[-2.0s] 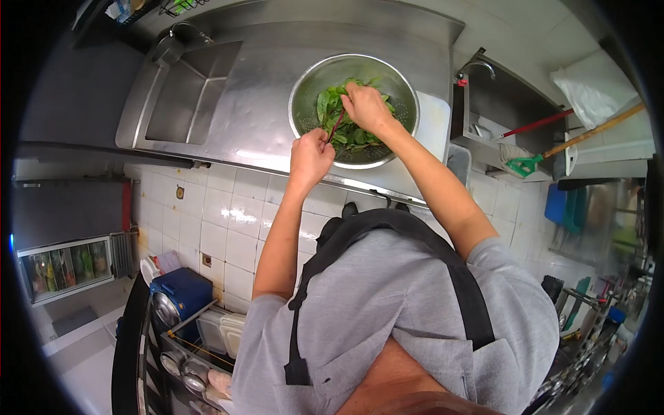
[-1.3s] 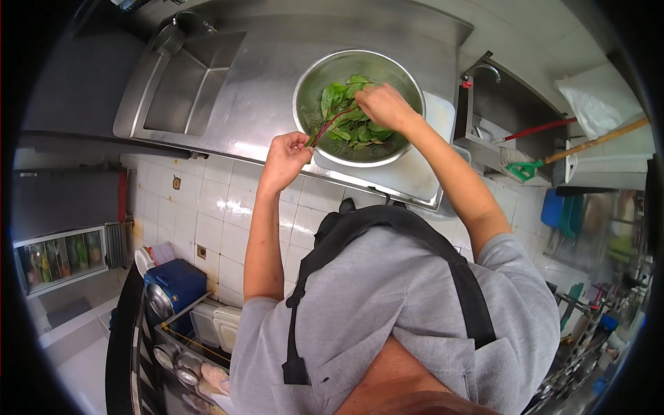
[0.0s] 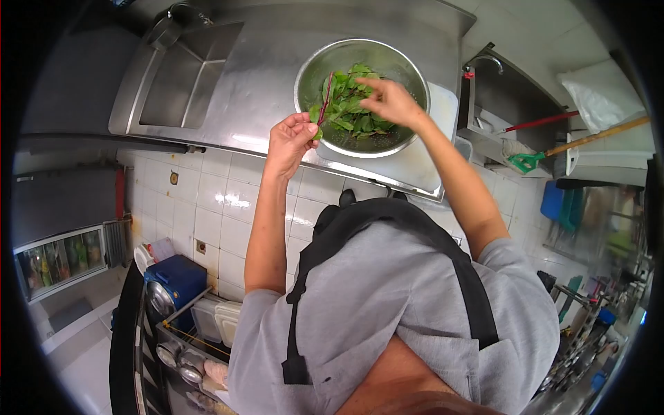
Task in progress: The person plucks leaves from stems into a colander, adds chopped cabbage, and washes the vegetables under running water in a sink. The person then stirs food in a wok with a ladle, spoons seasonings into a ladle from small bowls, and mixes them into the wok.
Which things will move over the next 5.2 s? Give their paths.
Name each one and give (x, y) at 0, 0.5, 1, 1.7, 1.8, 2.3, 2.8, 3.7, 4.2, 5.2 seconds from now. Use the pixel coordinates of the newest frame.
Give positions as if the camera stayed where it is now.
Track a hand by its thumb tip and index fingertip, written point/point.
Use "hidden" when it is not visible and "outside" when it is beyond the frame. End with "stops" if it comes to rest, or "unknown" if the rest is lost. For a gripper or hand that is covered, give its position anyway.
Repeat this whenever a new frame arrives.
steel colander: (361, 99) (361, 99) (361, 99) (361, 99) (361, 99) (411, 115) (563, 226) (595, 237) (601, 281) (612, 263)
long red vegetable stem: (325, 103) (341, 98) (349, 112) (467, 122) (500, 142) hidden hidden hidden hidden hidden
pile of green leaves: (355, 104) (355, 104) (355, 104) (355, 104) (355, 104) (406, 114) (562, 224) (595, 234) (604, 272) (610, 263)
left hand: (317, 124)/(314, 115) (334, 122)/(333, 112) (343, 130)/(338, 121) (433, 134)/(434, 123) (406, 117)/(404, 99) (384, 172)/(382, 165) (555, 231)/(553, 223) (596, 230)/(594, 226) (605, 271)/(604, 269) (611, 272)/(610, 266)
right hand: (363, 105)/(359, 79) (346, 112)/(341, 104) (346, 130)/(352, 127) (453, 126)/(443, 127) (487, 139)/(479, 138) (496, 269)/(497, 263) (585, 255)/(589, 248) (600, 247)/(603, 245) (604, 274)/(608, 273) (624, 262)/(623, 261)

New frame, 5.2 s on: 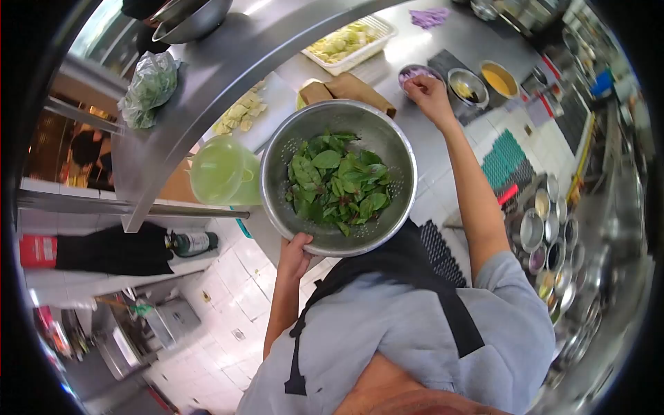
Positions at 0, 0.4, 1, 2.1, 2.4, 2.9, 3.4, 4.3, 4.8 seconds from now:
steel colander: (338, 177) (334, 167) (330, 169) (338, 152) (336, 157) (331, 171) (331, 177) (286, 267) (231, 346)
pile of green leaves: (337, 184) (342, 162) (340, 159) (340, 154) (338, 156) (332, 164) (330, 173) (283, 294) (227, 358)
white plastic basket of cabbage: (348, 43) (352, 51) (353, 68) (394, 80) (379, 76) (349, 82) (343, 77) (326, 56) (326, 56)
handful of chopped cabbage: hidden hidden hidden (352, 106) (342, 162) (339, 172) (337, 179) (298, 286) (229, 343)
left hand: (307, 235)/(304, 220) (343, 222)/(326, 216) (354, 218)/(336, 217) (345, 202)/(337, 194) (343, 211)/(334, 203) (344, 224)/(333, 220) (348, 224)/(334, 228) (306, 321)/(301, 313) (249, 373)/(248, 367)
right hand: (404, 84)/(403, 82) (353, 63)/(361, 60) (341, 50)/(334, 42) (358, 100)/(330, 89) (352, 58)/(338, 38) (354, 69)/(349, 54) (341, 55)/(337, 42) (274, 292)/(248, 284) (217, 340)/(205, 339)

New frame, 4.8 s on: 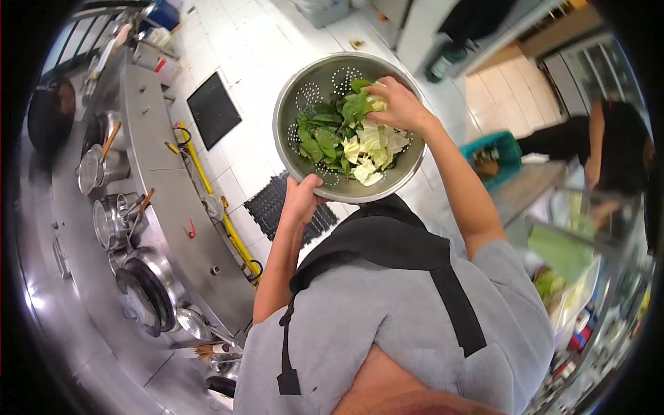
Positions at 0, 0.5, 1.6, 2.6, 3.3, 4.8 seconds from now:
steel colander: (350, 128) (254, 22) outside outside stops
pile of green leaves: (337, 127) (243, 34) outside outside stops
handful of chopped cabbage: (373, 145) (272, 29) outside outside stops
left hand: (320, 176)/(323, 165) (235, 57)/(240, 56) outside outside stops
right hand: (370, 115)/(367, 87) (255, 22)/(248, 18) outside outside outside outside

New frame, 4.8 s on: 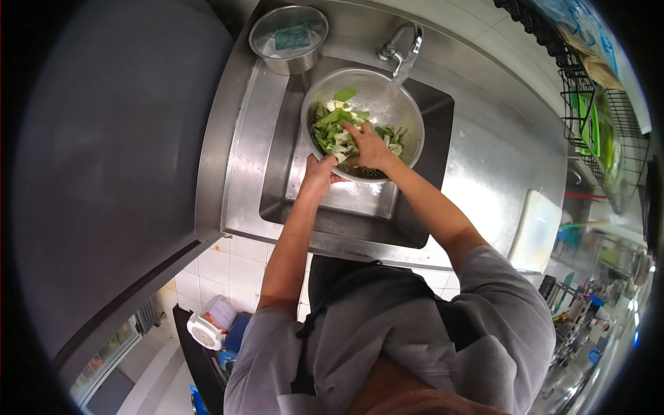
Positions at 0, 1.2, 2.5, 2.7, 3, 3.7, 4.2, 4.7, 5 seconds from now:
steel colander: (362, 124) (370, 137) (361, 130) (380, 129) (357, 131) (371, 137) (351, 121) (356, 139) (366, 142)
pile of green leaves: (344, 129) (360, 150) (348, 135) (371, 148) (361, 143) (361, 145) (350, 125) (352, 139) (361, 145)
handful of chopped cabbage: (344, 135) (361, 150) (351, 122) (367, 153) (358, 133) (359, 130) (346, 131) (343, 139) (356, 147)
left hand: (336, 157)/(333, 150) (340, 169)/(340, 156) (335, 164)/(335, 155) (347, 160)/(344, 151) (327, 165)/(323, 156) (339, 168)/(336, 159) (329, 156)/(326, 149) (331, 174)/(331, 164) (337, 175)/(332, 167)
right hand: (353, 163)/(345, 122) (345, 121)/(345, 110) (369, 107)/(377, 99) (340, 143)/(339, 119) (380, 126)/(372, 115) (361, 100)/(364, 98) (374, 137)/(375, 111) (364, 143)/(360, 124) (356, 132)/(357, 112)

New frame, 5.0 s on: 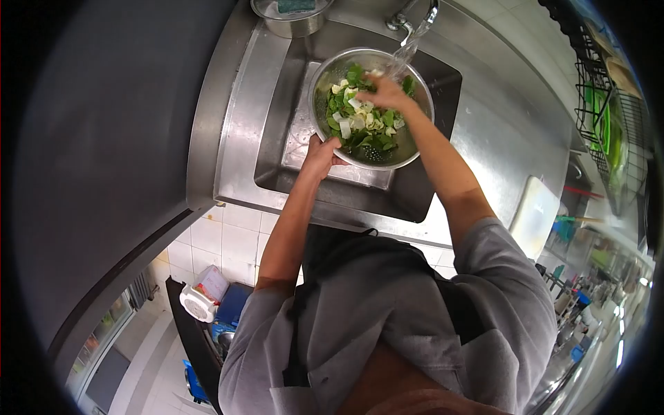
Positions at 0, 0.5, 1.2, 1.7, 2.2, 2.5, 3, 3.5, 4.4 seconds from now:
steel colander: (371, 109) (375, 107) (365, 111) (351, 124) (348, 124) (348, 124) (345, 125) (349, 127) (358, 110)
pile of green leaves: (365, 112) (368, 108) (361, 117) (346, 131) (348, 130) (348, 130) (341, 126) (345, 131) (356, 121)
handful of chopped cabbage: (360, 114) (361, 94) (357, 119) (344, 130) (345, 131) (345, 131) (340, 132) (344, 136) (352, 123)
small leafy sprig: hidden hidden (374, 70) (374, 90) (367, 82) (353, 96) hidden hidden hidden
left hand: (339, 142)/(333, 133) (339, 136)/(337, 130) (332, 142)/(330, 135) (327, 144)/(322, 136) (360, 86)/(358, 82) (347, 101)/(344, 102) (304, 136)/(292, 125) (321, 144)/(320, 143) (323, 143)/(322, 137)
right hand: (361, 99)/(363, 79) (360, 155)/(349, 147) (383, 73)/(378, 66) (381, 87)/(380, 82) (368, 86)/(364, 79) (356, 95)/(358, 93) (372, 127)/(372, 126) (377, 104)/(376, 102) (405, 34)/(399, 36)

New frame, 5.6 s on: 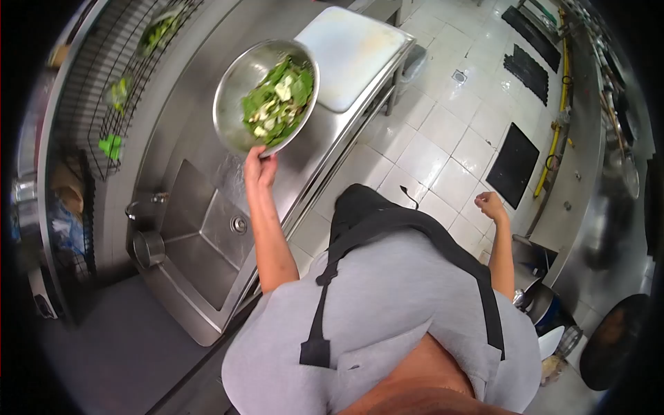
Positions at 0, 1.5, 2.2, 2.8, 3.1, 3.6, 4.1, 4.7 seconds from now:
left hand: (262, 145)/(263, 140) (474, 59)/(468, 61) (541, 3)/(542, 3) outside (544, 1)/(543, 2) (569, 24)/(573, 29) (565, 26)/(568, 33) (565, 27)/(567, 34)
right hand: (476, 202)/(478, 200) (552, 97)/(551, 100) (585, 31)/(583, 31) (584, 30)/(580, 29) (589, 27)/(587, 27) unknown

